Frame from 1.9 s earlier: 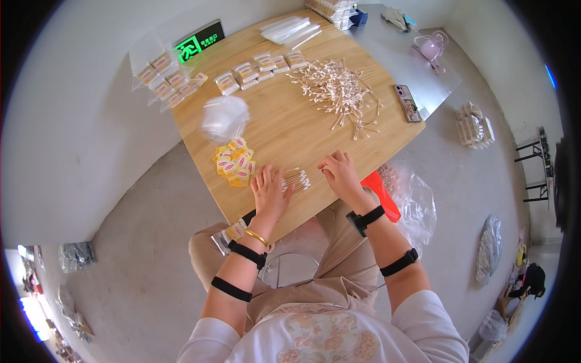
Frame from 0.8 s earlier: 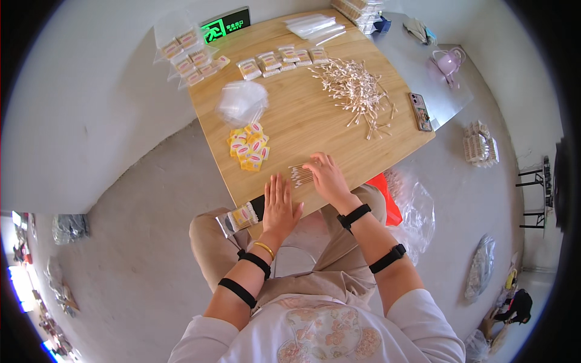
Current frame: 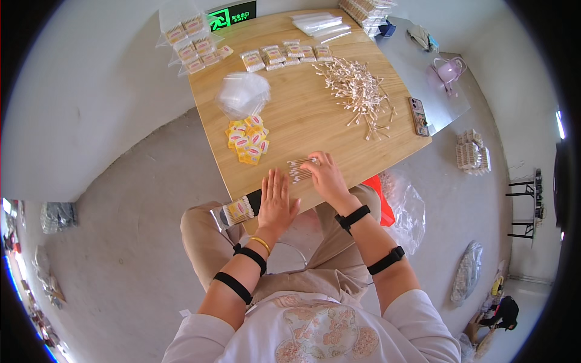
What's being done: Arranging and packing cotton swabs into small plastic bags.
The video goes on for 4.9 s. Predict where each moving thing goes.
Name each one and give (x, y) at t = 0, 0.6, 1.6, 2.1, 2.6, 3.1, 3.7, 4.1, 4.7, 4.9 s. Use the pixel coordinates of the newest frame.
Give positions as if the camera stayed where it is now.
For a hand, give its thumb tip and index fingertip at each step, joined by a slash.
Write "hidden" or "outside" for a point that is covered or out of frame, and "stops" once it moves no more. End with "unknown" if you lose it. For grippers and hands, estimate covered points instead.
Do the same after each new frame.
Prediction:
single cotton swab: hidden hidden hidden hidden hidden hidden (312, 215) (325, 226) (394, 204) hidden

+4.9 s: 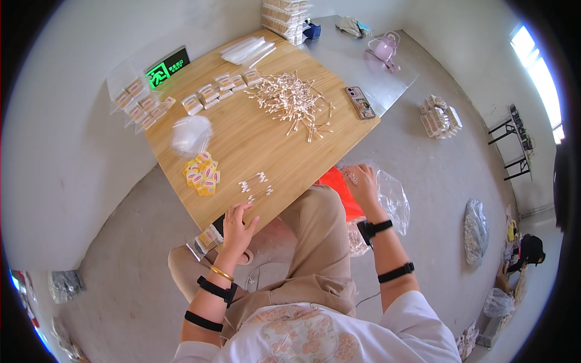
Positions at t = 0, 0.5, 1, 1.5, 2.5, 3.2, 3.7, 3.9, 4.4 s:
left hand: (256, 219)/(250, 207) (260, 227)/(255, 213) (257, 218)/(256, 214) (259, 194)/(239, 177) (263, 200)/(237, 181) (260, 200)/(245, 178) (258, 202)/(234, 181) (260, 202)/(235, 183) (264, 198)/(238, 180)
right hand: (345, 179)/(347, 173) (289, 132)/(290, 130) (265, 165)/(262, 166) (267, 202)/(267, 172) (262, 198)/(258, 168) (277, 175)/(275, 163) (263, 199)/(261, 171) (261, 201)/(262, 168) (254, 201)/(254, 172)

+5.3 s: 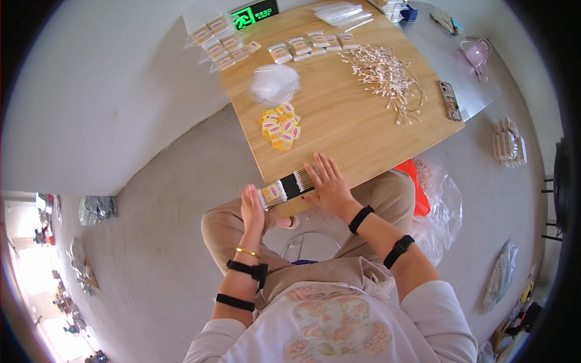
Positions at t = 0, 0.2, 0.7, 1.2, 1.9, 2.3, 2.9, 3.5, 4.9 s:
small clear plastic bag of cotton swabs with yellow label: (271, 193) (272, 193) (273, 194) (272, 194) (275, 192) (279, 188) (271, 191) (267, 192) (223, 193)
small bunch of cotton swabs: (304, 179) (294, 185) (287, 189) hidden hidden hidden hidden hidden hidden
left hand: (252, 186)/(247, 185) (256, 179)/(261, 192) (251, 182)/(268, 186) (240, 191)/(256, 200) (256, 185)/(261, 193) (272, 189)/(269, 189) (275, 188)/(271, 186) (270, 190)/(266, 186) (230, 190)/(233, 182)
right hand: (303, 196)/(307, 163) (295, 200)/(299, 168) (286, 206)/(289, 174) unknown

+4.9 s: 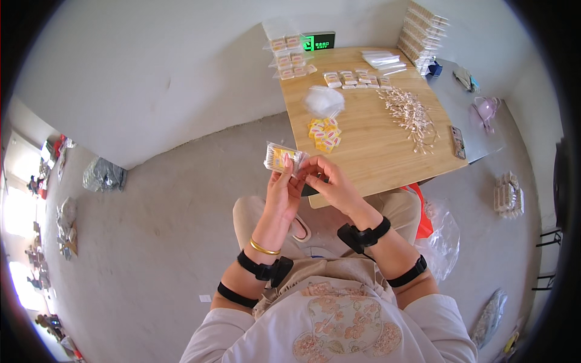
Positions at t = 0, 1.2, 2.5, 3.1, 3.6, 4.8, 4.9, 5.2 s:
small clear plastic bag of cotton swabs with yellow label: (284, 159) (332, 178) (334, 174) (326, 186) (326, 190) (331, 183) stops
left hand: (287, 161)/(289, 158) (329, 186)/(330, 174) (328, 169)/(325, 172) (328, 183)/(320, 184) (326, 188)/(318, 189) (327, 179)/(327, 180) stops
right hand: (305, 178)/(301, 170) (348, 188)/(354, 179) (344, 170)/(344, 169) (333, 187)/(339, 188) (332, 192)/(338, 193) (334, 182)/(336, 181) stops

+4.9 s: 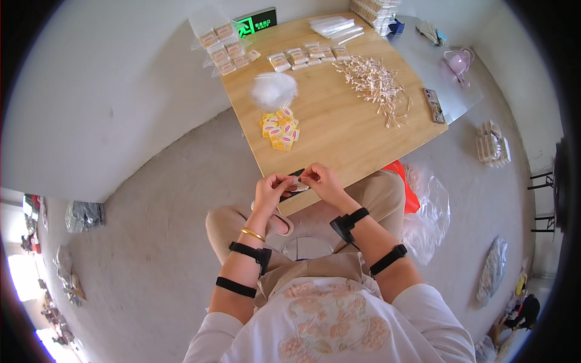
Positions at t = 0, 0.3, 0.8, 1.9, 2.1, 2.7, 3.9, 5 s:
small clear plastic bag of cotton swabs with yellow label: (297, 183) (296, 186) (296, 185) (312, 195) (309, 203) (295, 174) (293, 183) (308, 208)
left hand: (292, 179)/(292, 179) (291, 184)/(290, 184) (302, 188)/(299, 180) (316, 200)/(319, 190) (316, 208)/(321, 192) (268, 162)/(278, 163) (293, 193)/(293, 166) (316, 212)/(307, 186)
right hand: (301, 180)/(303, 178) (303, 183)/(306, 180) (306, 183)/(308, 181) (316, 175)/(325, 186) (312, 181)/(319, 190) (315, 155)/(318, 171) (334, 161)/(316, 170) (298, 207)/(291, 199)

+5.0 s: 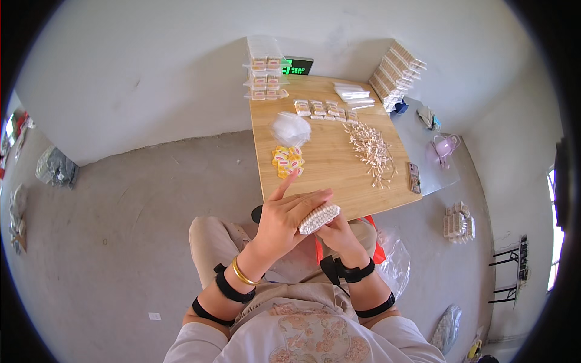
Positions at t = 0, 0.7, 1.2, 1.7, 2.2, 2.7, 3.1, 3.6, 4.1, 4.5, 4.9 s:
small clear plastic bag of cotton swabs with yellow label: (319, 218) (288, 183) (287, 183) (289, 185) (293, 187) (306, 199) (304, 203) (307, 207) (299, 206) (297, 209) (294, 208)
left hand: (329, 219)/(328, 197) (290, 182)/(308, 181) (288, 182)/(307, 179) (308, 193)/(311, 183) (296, 188)/(301, 178) (297, 210)/(299, 195) (297, 215)/(298, 197) (300, 219)/(300, 201) (289, 210)/(285, 186) (288, 212)/(283, 189) (280, 201)/(276, 184)
right hand: (307, 219)/(302, 211) (301, 213)/(295, 209) (310, 195)/(308, 196) (314, 198)/(313, 199) (309, 204)/(303, 202) (329, 202)/(330, 203) (330, 203)/(329, 202) (330, 197)/(331, 196) (323, 202)/(326, 200) (327, 207)/(325, 202) (320, 208)/(320, 200)

